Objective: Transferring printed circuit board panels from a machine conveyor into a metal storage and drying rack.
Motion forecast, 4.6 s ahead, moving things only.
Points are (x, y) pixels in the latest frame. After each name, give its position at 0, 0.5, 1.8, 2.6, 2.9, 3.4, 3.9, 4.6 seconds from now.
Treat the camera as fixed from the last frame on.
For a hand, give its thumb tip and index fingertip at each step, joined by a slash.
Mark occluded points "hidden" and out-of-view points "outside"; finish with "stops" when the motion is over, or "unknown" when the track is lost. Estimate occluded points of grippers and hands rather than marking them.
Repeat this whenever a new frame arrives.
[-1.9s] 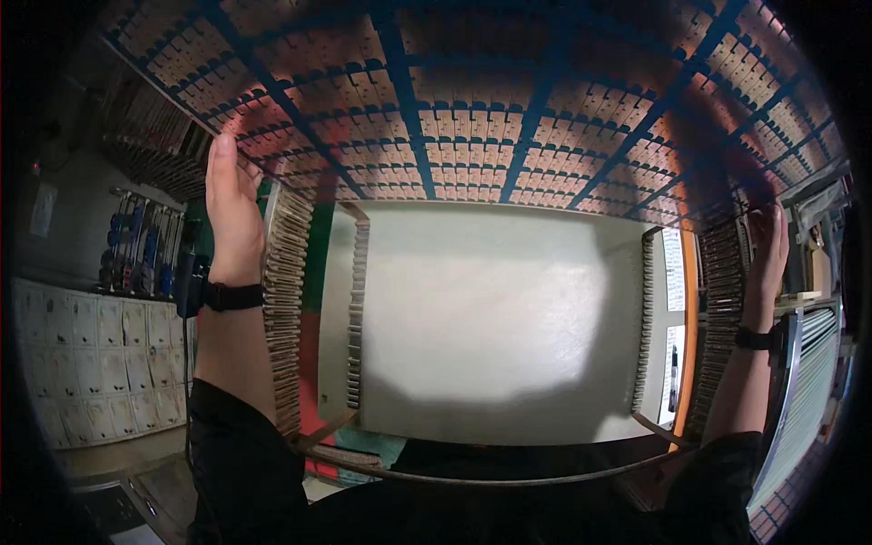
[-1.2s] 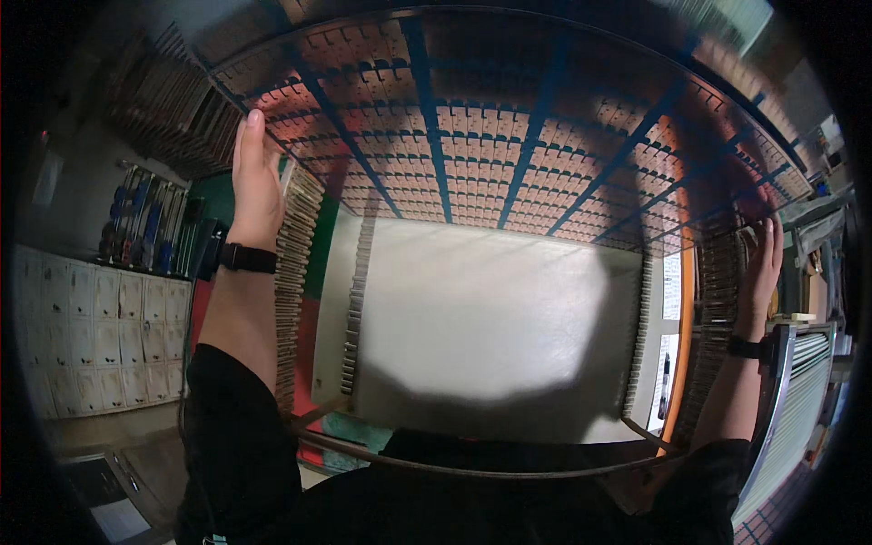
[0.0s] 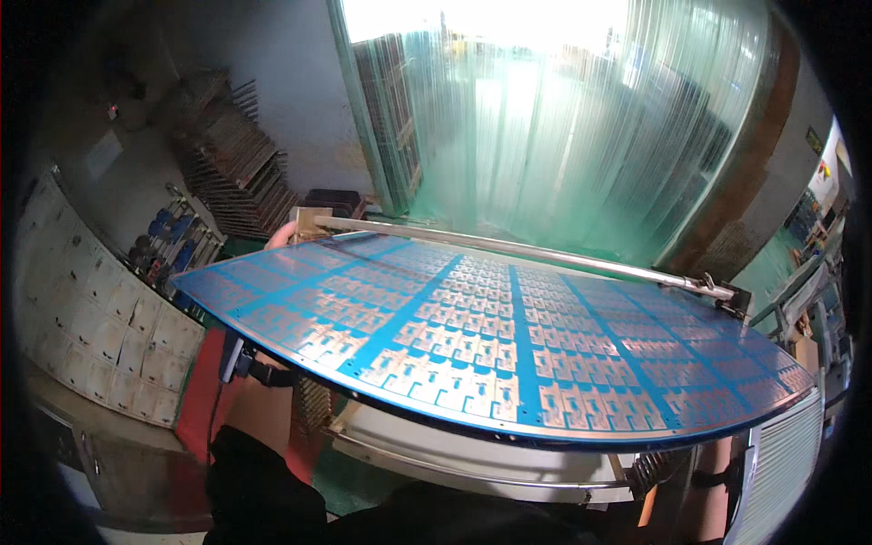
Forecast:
slotted metal rack: (484, 395) (512, 368) (484, 410) (493, 411) (492, 400) (528, 269) (497, 263) (546, 248)
blue and copper circuit panel: (484, 334) (484, 334) (521, 225) (500, 387) stops
left hand: (307, 254)/(300, 225) (326, 241)/(326, 221) (344, 195)/(326, 154) (361, 272)/(352, 257) (295, 248)/(298, 223) (261, 254)/(267, 236) (269, 244)/(277, 224) (272, 228)/(281, 211)
right hand: (713, 404)/(722, 388) (724, 352)/(740, 332) (743, 300)/(748, 282) (699, 361)/(695, 373) (731, 371)/(732, 358) (716, 305)/(692, 262) (725, 323)/(725, 314) (718, 288)/(726, 271)

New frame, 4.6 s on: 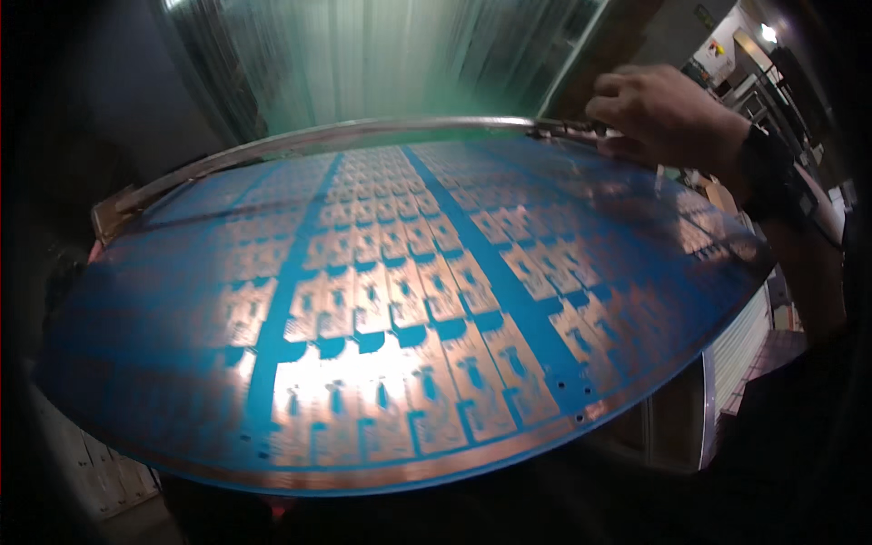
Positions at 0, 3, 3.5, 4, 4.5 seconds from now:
slotted metal rack: (368, 136) (407, 317) stops
blue and copper circuit panel: hidden hidden (338, 88) (484, 69) (531, 77)

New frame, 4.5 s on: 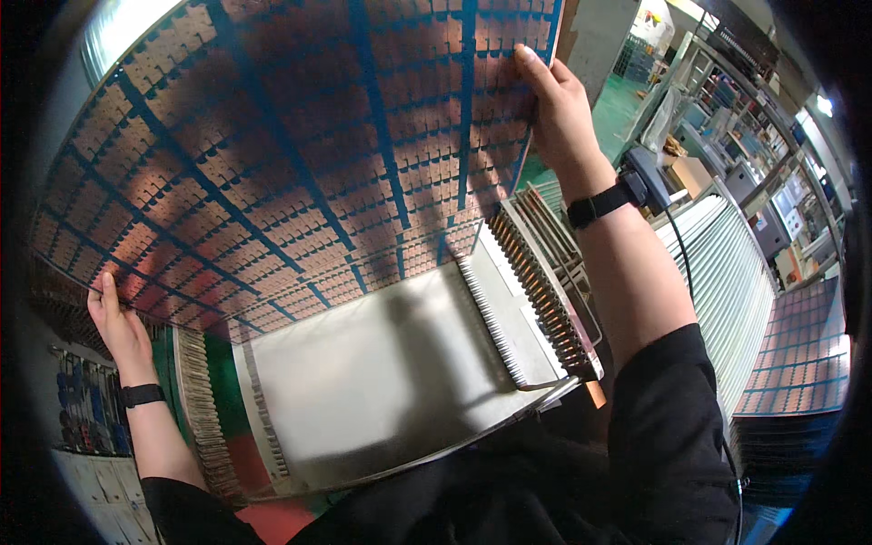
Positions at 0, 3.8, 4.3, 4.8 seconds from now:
blue and copper circuit panel: (313, 150) (585, 272) stops
blue and copper circuit panel: hidden (828, 315) (771, 165) (302, 172)
right hand: (525, 47)/(508, 53) (832, 369)/(831, 363) unknown

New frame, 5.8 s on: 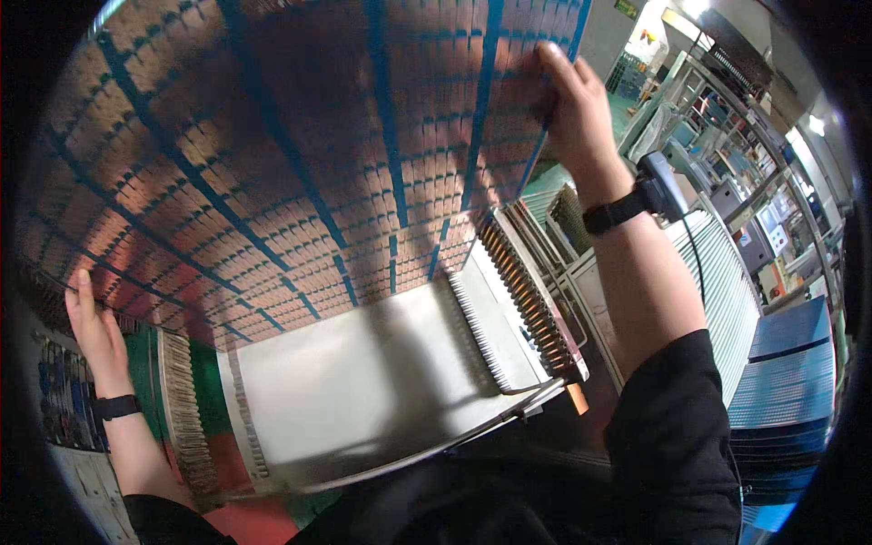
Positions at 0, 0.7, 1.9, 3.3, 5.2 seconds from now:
slotted metal rack: (375, 375) (375, 375) (339, 381) (394, 337) (156, 391)
blue and copper circuit panel: (313, 150) (289, 189) (312, 254) stops
left hand: (80, 275)/(82, 265) (87, 276)/(87, 264) (151, 399)/(156, 379) (161, 392)/(158, 371) (137, 441)/(136, 436)
right hand: (554, 48)/(535, 52) (547, 112)/(522, 116) (523, 414)/(521, 403) (503, 398)/(505, 386) (194, 288)/(194, 288)

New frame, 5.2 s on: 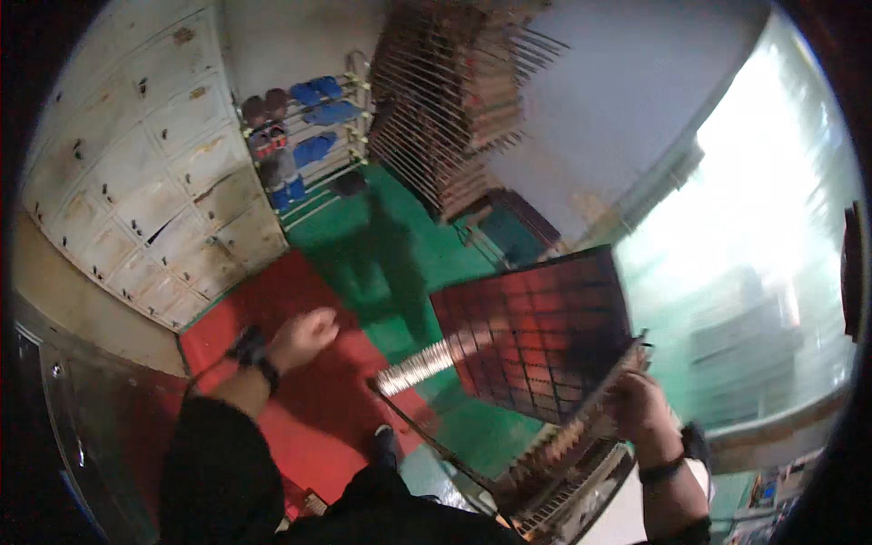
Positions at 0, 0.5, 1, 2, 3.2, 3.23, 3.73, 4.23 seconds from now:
slotted metal rack: (504, 416) (429, 289) (390, 241) (369, 197) hidden hidden hidden hidden
left hand: (333, 334)/(330, 320) (247, 451)/(247, 453) (272, 376)/(271, 379) (333, 241)/(336, 240) (467, 543)/(478, 544) outside outside/(506, 538) outside
right hand: (623, 388)/(622, 386) (474, 259)/(475, 260) (452, 297)/(453, 300) (455, 526)/(454, 523) outside outside outside outside

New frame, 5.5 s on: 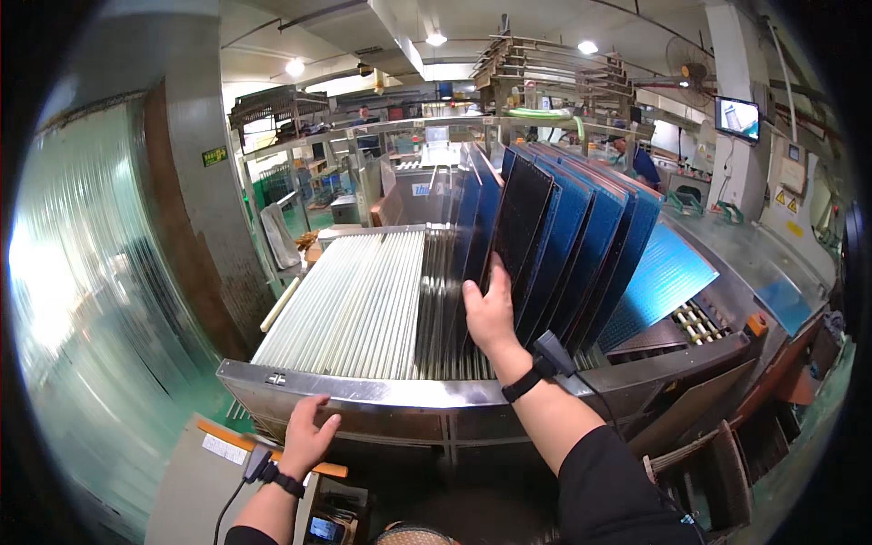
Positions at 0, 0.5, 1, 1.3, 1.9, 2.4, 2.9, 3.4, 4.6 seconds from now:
black circuit panels: (520, 232) (520, 232) (510, 233) (516, 222) (513, 195) (501, 190) (493, 196) (480, 188) (648, 431)
left hand: (335, 418)/(326, 399) (387, 371)/(377, 351) (387, 367)/(379, 354) (385, 367)/(380, 356) (384, 370)/(378, 360) (383, 372)/(378, 361) (380, 372)/(376, 363) (379, 371)/(375, 364) (608, 464)/(593, 434)
right hand: (471, 285)/(494, 254) (463, 304)/(484, 271) (499, 279)/(509, 268) (496, 262)/(499, 260) (497, 235)/(499, 230) (486, 233)/(492, 226) (482, 223)/(490, 216) (477, 227)/(481, 227) (674, 527)/(661, 510)

